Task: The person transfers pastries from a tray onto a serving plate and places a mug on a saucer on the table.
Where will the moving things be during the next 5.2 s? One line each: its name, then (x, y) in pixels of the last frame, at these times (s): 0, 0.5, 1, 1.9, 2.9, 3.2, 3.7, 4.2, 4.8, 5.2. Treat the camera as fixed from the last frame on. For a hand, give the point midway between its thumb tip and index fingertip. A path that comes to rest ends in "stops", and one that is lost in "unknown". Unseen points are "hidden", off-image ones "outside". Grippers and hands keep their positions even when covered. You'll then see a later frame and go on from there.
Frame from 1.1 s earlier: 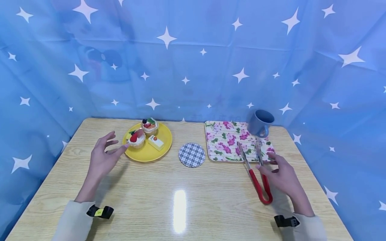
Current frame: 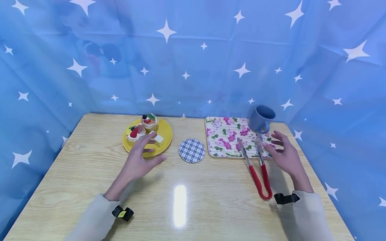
left hand: (165, 145) (179, 149) (189, 152) stops
right hand: (275, 136) (275, 131) (275, 128) (272, 126) stops

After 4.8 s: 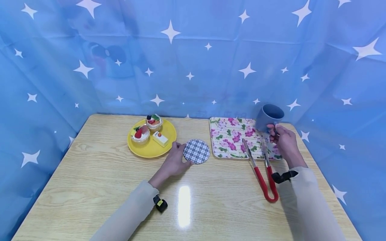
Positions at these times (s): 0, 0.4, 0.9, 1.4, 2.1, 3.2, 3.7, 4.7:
blue mug: (269, 118) (265, 117) (260, 116) (253, 116) (243, 119) (226, 126) (218, 129) (204, 135)
right hand: (277, 126) (275, 126) (269, 126) (263, 127) (255, 130) (239, 137) (231, 141) (217, 146)

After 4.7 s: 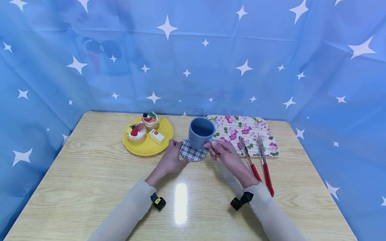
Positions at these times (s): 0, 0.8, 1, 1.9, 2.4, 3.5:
left hand: (191, 151) (191, 151) (191, 151) (191, 152) (190, 151) (173, 142)
right hand: (214, 144) (209, 150) (209, 151) (209, 151) (211, 151) (234, 145)

